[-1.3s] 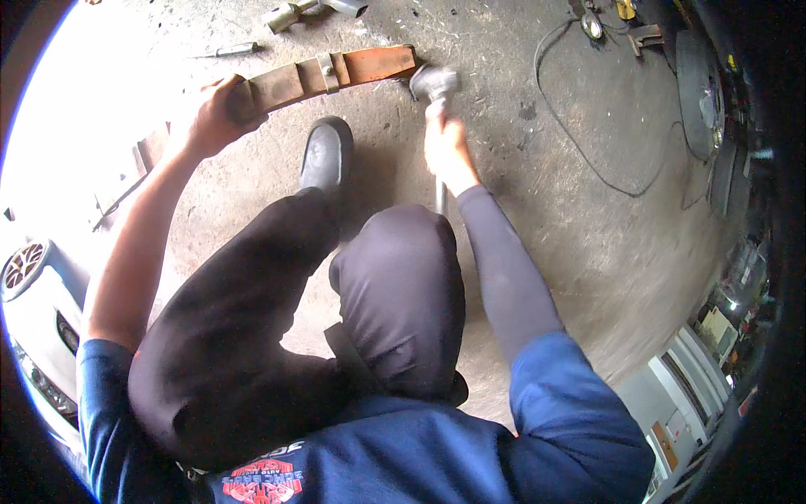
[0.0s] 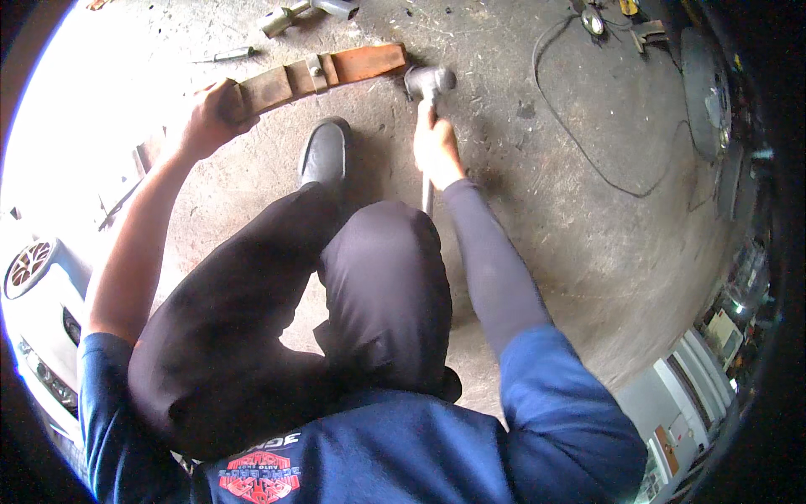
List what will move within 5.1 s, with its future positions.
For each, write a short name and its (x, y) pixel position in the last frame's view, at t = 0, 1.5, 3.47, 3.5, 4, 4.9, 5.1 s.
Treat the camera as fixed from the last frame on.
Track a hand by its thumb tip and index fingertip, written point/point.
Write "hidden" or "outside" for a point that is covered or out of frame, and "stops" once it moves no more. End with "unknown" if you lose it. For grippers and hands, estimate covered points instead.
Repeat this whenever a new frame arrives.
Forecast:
rusty leaf spring: (247, 98) (220, 110) (213, 64) (213, 63) (214, 61) (234, 117) (232, 115)
steel hammer: (428, 120) (472, 182) (472, 189) stops
left hand: (251, 115)/(235, 98) (254, 121)/(235, 93) (216, 82)/(207, 63) (215, 82)/(206, 62) (218, 77)/(208, 58) (248, 136)/(229, 106) (249, 136)/(231, 105)
right hand: (447, 86)/(435, 113) (477, 193)/(506, 170) (467, 215)/(509, 185) (467, 216)/(509, 185) unknown

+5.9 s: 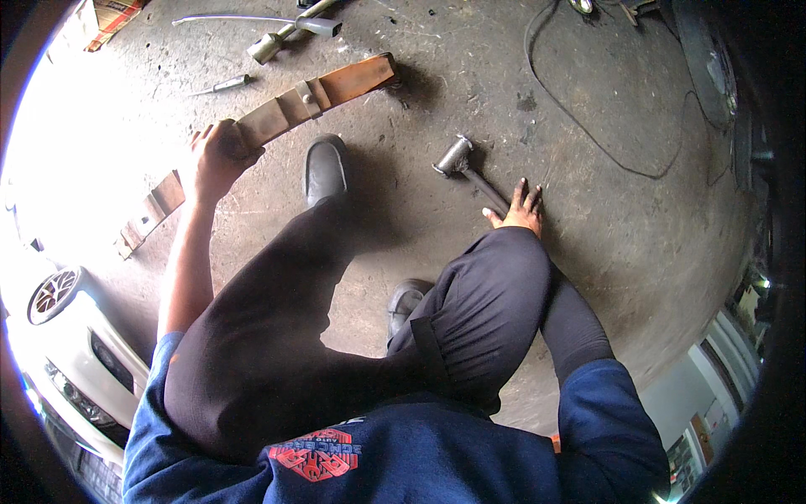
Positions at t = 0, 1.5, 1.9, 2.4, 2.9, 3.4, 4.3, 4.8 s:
short gray-handled screwdriver: (224, 86) (224, 86) (224, 86) (224, 86) (224, 86) (224, 86) (239, 68) (350, 30)
left hand: (257, 151)/(235, 126) (262, 162)/(240, 131) (255, 153)/(239, 124) (257, 152)/(239, 127) (258, 162)/(242, 126) (253, 158)/(247, 121) (239, 75)/(236, 66) (370, 46)/(351, 26)

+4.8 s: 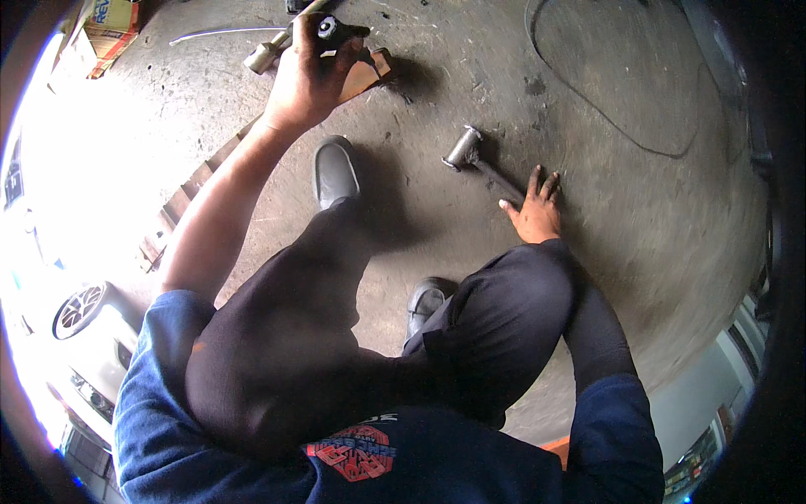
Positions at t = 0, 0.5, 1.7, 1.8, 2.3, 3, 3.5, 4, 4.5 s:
steel hammer: (495, 176) (495, 176) (495, 176) (490, 175) (500, 138) (464, 109) (484, 113) (467, 105) (474, 95)
short gray-handled screwdriver: (330, 30) (352, 37) (366, 70) (356, 59) (386, 89) (399, 29) (419, 38) (425, 55) (428, 55)
left hand: (355, 43)/(333, 26) (373, 55)/(350, 29) (386, 79)/(370, 52) (387, 74)/(377, 52) (386, 98)/(385, 80) (422, 46)/(422, 53) (433, 61)/(443, 56) (448, 69)/(433, 70) (441, 77)/(431, 77)
right hand: (504, 203)/(541, 166) (503, 201)/(540, 166) (506, 198)/(535, 165) (493, 190)/(506, 164) (499, 142)/(517, 143) (482, 103)/(490, 138) (485, 105)/(497, 130) (469, 94)/(489, 130) (470, 99)/(493, 130)

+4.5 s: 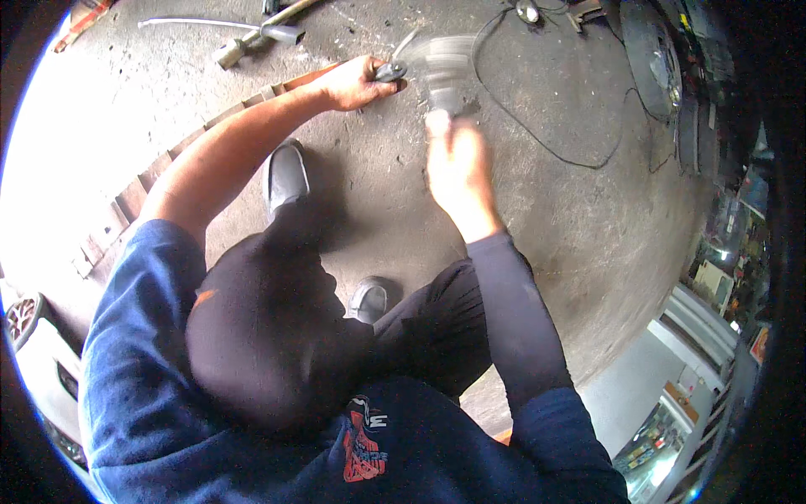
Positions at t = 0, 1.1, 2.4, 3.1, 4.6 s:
short gray-handled screwdriver: (388, 73) (369, 59) (342, 40) (378, 66) (376, 73)
left hand: (395, 94)/(384, 92) (396, 83)/(381, 85) (354, 68)/(365, 46) (392, 74)/(405, 59) (381, 93)/(376, 85)
right hand: (431, 115)/(443, 141) (478, 102)/(463, 147) (430, 120)/(432, 161) (438, 123)/(440, 161) (429, 118)/(432, 140)

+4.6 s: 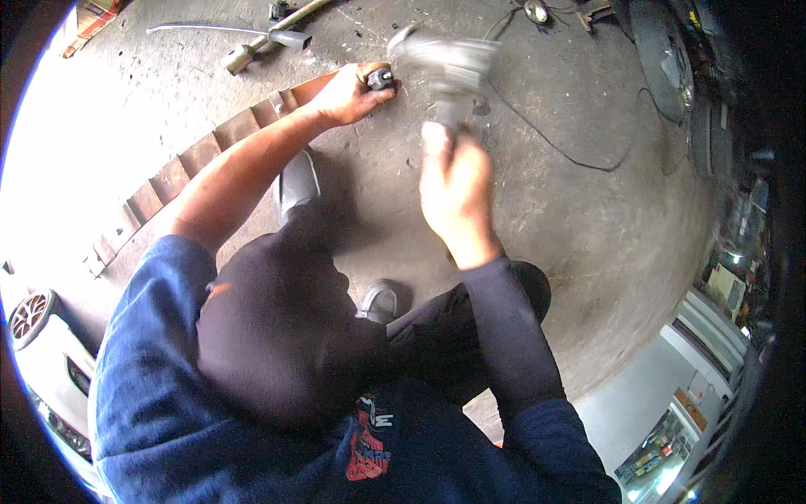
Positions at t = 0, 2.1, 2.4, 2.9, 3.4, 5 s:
steel hammer: (448, 132) (493, 222) (487, 221) (483, 219) stops
short gray-handled screwdriver: (379, 79) (260, 84) stops
long gray-handled pry bar: (236, 29) (413, 41) (652, 348) (666, 495) (675, 461) (580, 358)
right hand: (435, 124)/(439, 145) (487, 212)/(490, 223) (478, 210)/(477, 224) stops

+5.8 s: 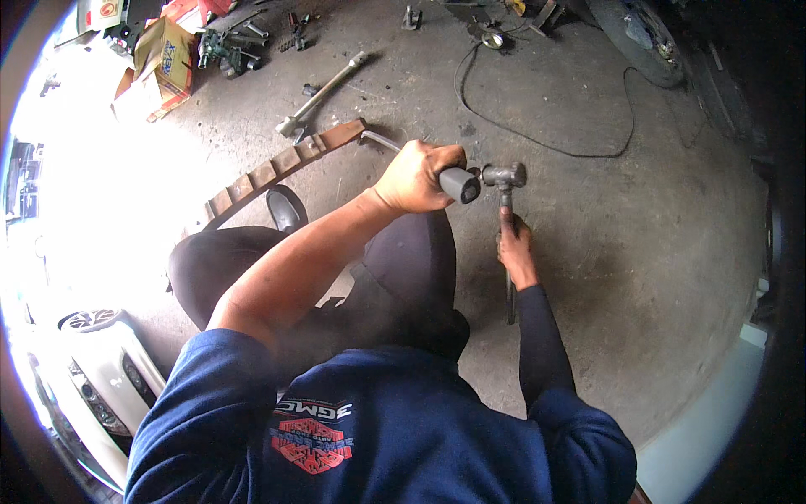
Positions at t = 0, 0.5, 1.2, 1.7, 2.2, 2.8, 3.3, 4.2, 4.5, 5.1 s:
steel hammer: (508, 217) (536, 203) (536, 196) (529, 151) hidden (648, 88) hidden (486, 218) stops
long gray-handled pry bar: (418, 160) (415, 132) (415, 125) (408, 94) (415, 97) (409, 80) (405, 82) (382, 56) (373, 39) (394, 54)
left hand: (457, 188)/(457, 172) (457, 155)/(452, 136) (473, 133)/(462, 120) (452, 100)/(446, 82) (456, 99)/(448, 88) (453, 83)/(438, 81) (447, 84)/(436, 79) (418, 52)/(401, 58) (404, 35)/(387, 37) (425, 64)/(405, 66)
right hand: (503, 212)/(501, 233) (536, 200)/(522, 222) (528, 192)/(525, 216) (518, 142)/(525, 173) unknown

